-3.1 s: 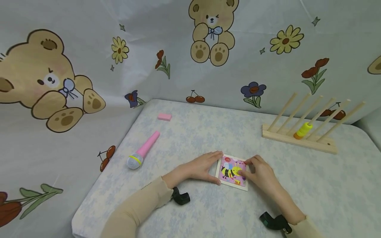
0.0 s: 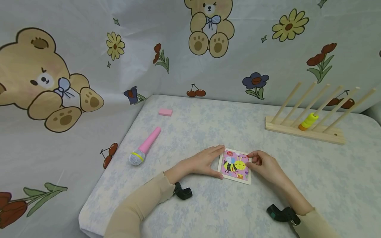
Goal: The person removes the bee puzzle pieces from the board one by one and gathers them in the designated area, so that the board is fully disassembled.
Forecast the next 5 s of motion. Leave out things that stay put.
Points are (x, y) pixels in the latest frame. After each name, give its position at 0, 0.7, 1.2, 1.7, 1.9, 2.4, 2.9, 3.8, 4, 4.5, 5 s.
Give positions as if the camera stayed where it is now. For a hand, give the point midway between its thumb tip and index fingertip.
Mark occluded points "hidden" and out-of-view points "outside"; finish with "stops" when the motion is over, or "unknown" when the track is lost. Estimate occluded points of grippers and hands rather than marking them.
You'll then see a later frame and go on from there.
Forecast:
pink corner puzzle piece with yellow tab: (245, 159) (245, 159) (245, 159) (245, 159) (245, 159) (245, 159) (245, 159) (245, 158) (245, 158) (246, 157) (268, 149)
right hand: (250, 161) (249, 163) (250, 163) (249, 164) (248, 165) (249, 161) (249, 161) (248, 160) (248, 160) (250, 159) (273, 150)

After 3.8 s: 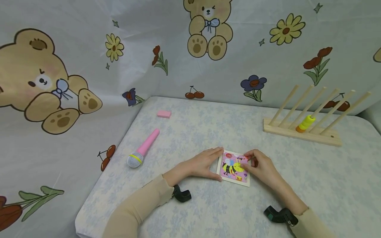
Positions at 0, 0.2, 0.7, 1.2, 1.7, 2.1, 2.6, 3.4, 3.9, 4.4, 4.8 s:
pink corner puzzle piece with yellow tab: (243, 160) (243, 160) (244, 159) (266, 150) (304, 165) stops
right hand: (246, 162) (247, 162) (249, 160) (271, 152) (310, 164) (309, 166) (298, 151) (248, 169) stops

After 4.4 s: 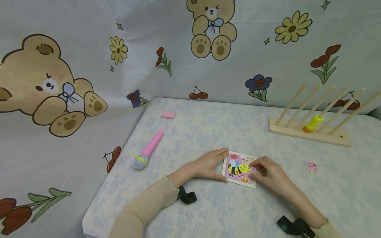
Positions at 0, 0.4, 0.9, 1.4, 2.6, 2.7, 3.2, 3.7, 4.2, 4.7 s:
yellow and pink bee-face puzzle piece: (248, 170) (247, 170) (248, 169) (249, 167) (314, 179) (314, 179) stops
right hand: (253, 172) (253, 172) (252, 171) (254, 169) (320, 180) (320, 181) (319, 181) (319, 181) (318, 162) (254, 175)

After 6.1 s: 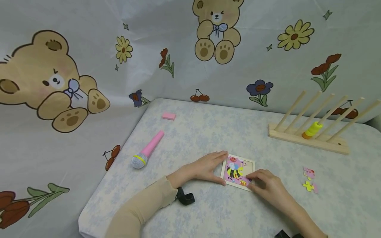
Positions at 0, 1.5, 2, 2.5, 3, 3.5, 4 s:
pink corner puzzle piece with honey pot: (246, 182) (248, 182) (247, 182) (249, 181) (256, 177) (311, 194) (320, 203)
right hand: (249, 184) (251, 181) (251, 181) (250, 182) (259, 178) (312, 191) (320, 203)

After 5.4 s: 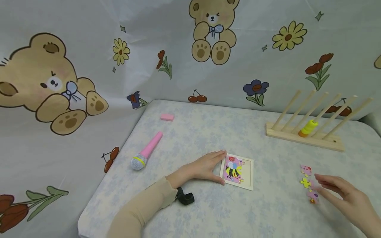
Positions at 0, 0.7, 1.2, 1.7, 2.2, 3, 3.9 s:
right hand: (318, 182) (249, 161) (247, 163) (244, 164) stops

